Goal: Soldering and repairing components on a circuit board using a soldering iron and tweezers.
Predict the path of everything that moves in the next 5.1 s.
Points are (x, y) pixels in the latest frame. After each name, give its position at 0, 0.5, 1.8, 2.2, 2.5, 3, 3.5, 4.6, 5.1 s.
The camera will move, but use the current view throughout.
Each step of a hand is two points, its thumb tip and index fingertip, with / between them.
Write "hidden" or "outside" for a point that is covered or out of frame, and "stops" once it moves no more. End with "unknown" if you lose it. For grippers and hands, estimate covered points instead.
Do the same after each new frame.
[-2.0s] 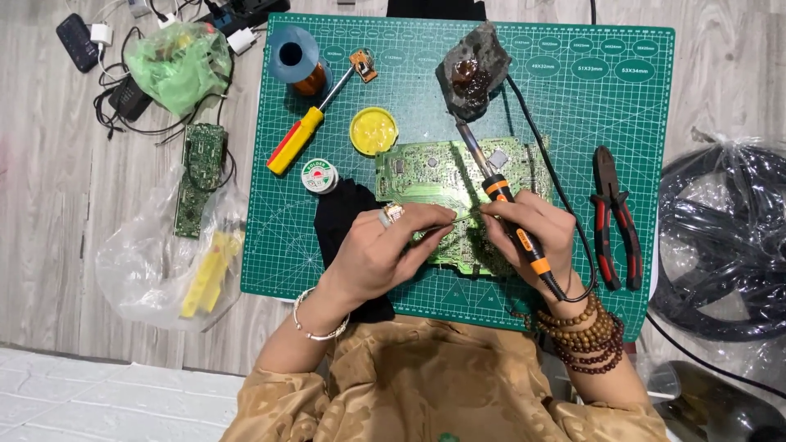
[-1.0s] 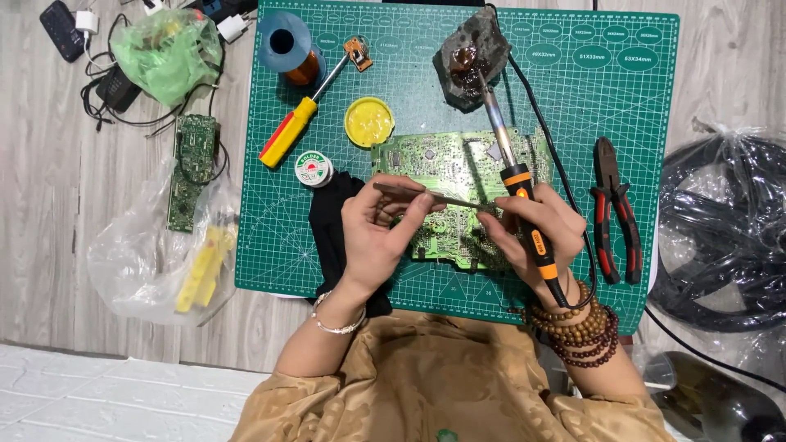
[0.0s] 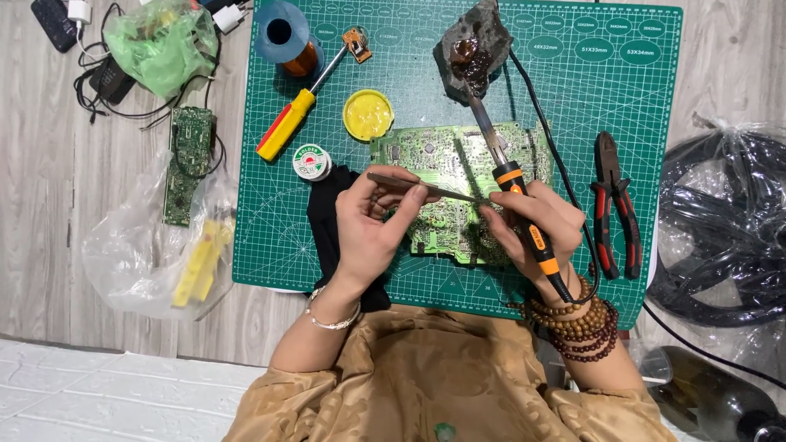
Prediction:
orange and black soldering iron: (513, 188) (511, 190) (559, 193) (568, 206) (561, 210) (544, 212) stops
dark metal tweezers: (425, 188) (424, 189) (378, 199) (392, 203) (409, 194) (407, 185) (412, 188) (414, 192) (418, 194)
left hand: (422, 190)/(418, 180) (422, 190)/(418, 180) (378, 207)/(378, 196) (392, 212)/(396, 207) (404, 202)/(403, 200) (408, 197)/(402, 187) (411, 202)/(409, 192) (412, 205)/(408, 194) (416, 207)/(414, 194)
right hand: (487, 202)/(488, 196) (486, 203)/(487, 197) (574, 199)/(569, 180) (606, 196)/(580, 202) (600, 198)/(580, 209) (572, 197)/(562, 209) stops

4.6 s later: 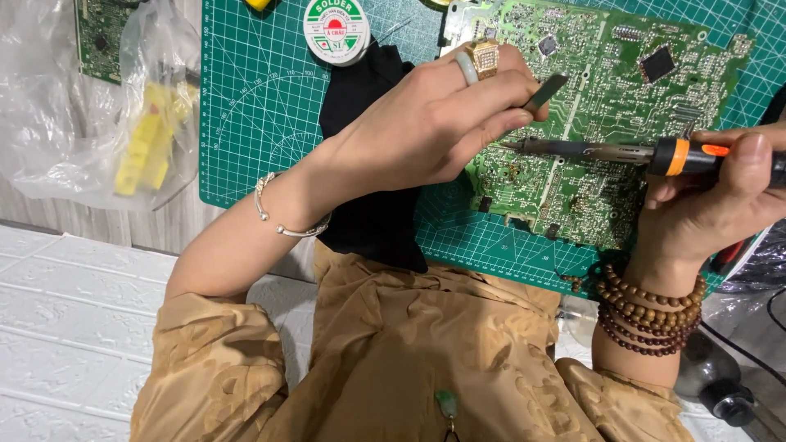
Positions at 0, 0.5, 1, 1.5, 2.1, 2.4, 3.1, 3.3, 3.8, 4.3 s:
dark metal tweezers: (536, 102) (535, 105) (539, 109) (548, 124) (547, 126) (551, 131) stops
left hand: (522, 125)/(526, 104) (522, 126)/(529, 103) (521, 126)/(544, 93) (526, 135)/(561, 102) (527, 137)/(556, 108) (528, 138)/(562, 113) (526, 136)/(556, 116) stops
right hand: (760, 147)/(715, 151) (753, 154)/(714, 158) (754, 148)/(711, 161) (752, 145)/(720, 155) stops

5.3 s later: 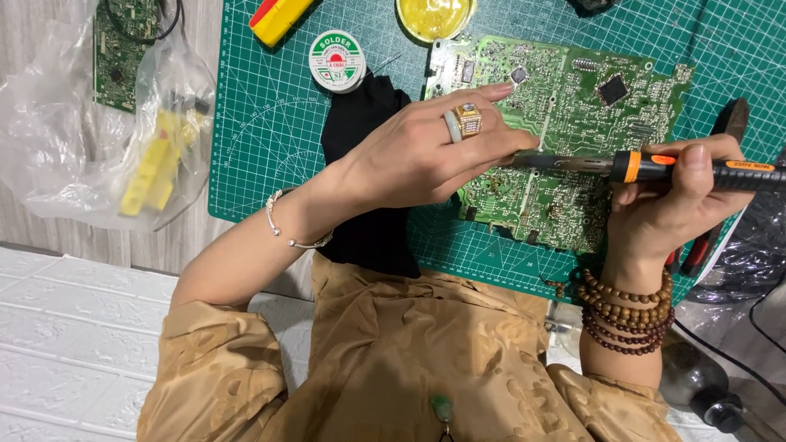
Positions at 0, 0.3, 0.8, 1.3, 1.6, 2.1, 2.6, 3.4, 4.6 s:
orange and black soldering iron: (643, 167) (643, 166) (644, 166) (643, 163) (647, 163) (645, 163) (644, 162) (651, 159) (667, 136)
dark metal tweezers: (519, 153) (520, 154) (519, 158) (520, 159) (521, 159) (521, 159) (520, 159) (518, 155) (467, 79)
left hand: (506, 154)/(529, 139) (503, 155)/(527, 143) (502, 154)/(527, 146) (505, 157)/(526, 149) (504, 155)/(527, 150) (506, 155)/(527, 145) (504, 156)/(525, 146) (500, 155)/(527, 144) (471, 86)/(475, 73)
right hand: (702, 150)/(674, 163) (702, 149)/(674, 161) (701, 148)/(673, 161) (703, 148)/(677, 156) (709, 146)/(679, 157) (706, 144)/(674, 160) (700, 142)/(671, 156) (706, 137)/(679, 156) (723, 115)/(694, 133)

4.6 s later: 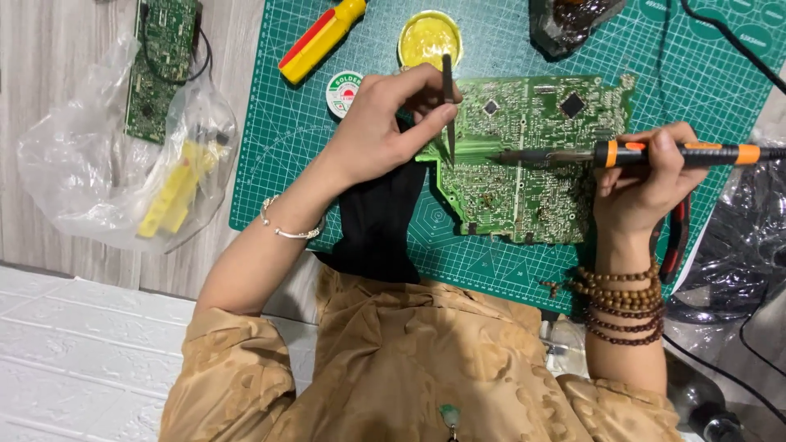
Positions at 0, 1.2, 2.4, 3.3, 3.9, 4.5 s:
orange and black soldering iron: (621, 153) (603, 240) (601, 205) (591, 208) stops
dark metal tweezers: (450, 108) (440, 107) (452, 121) (456, 124) stops
large green circuit board: (526, 155) (520, 143) (539, 128) stops
left hand: (453, 113)/(455, 103) (443, 108)/(442, 101) (455, 126)/(459, 114) (459, 128)/(463, 118) stops
right hand: (662, 135)/(642, 151) (634, 237)/(600, 222) (636, 191)/(607, 199) (622, 194)/(599, 199) stops

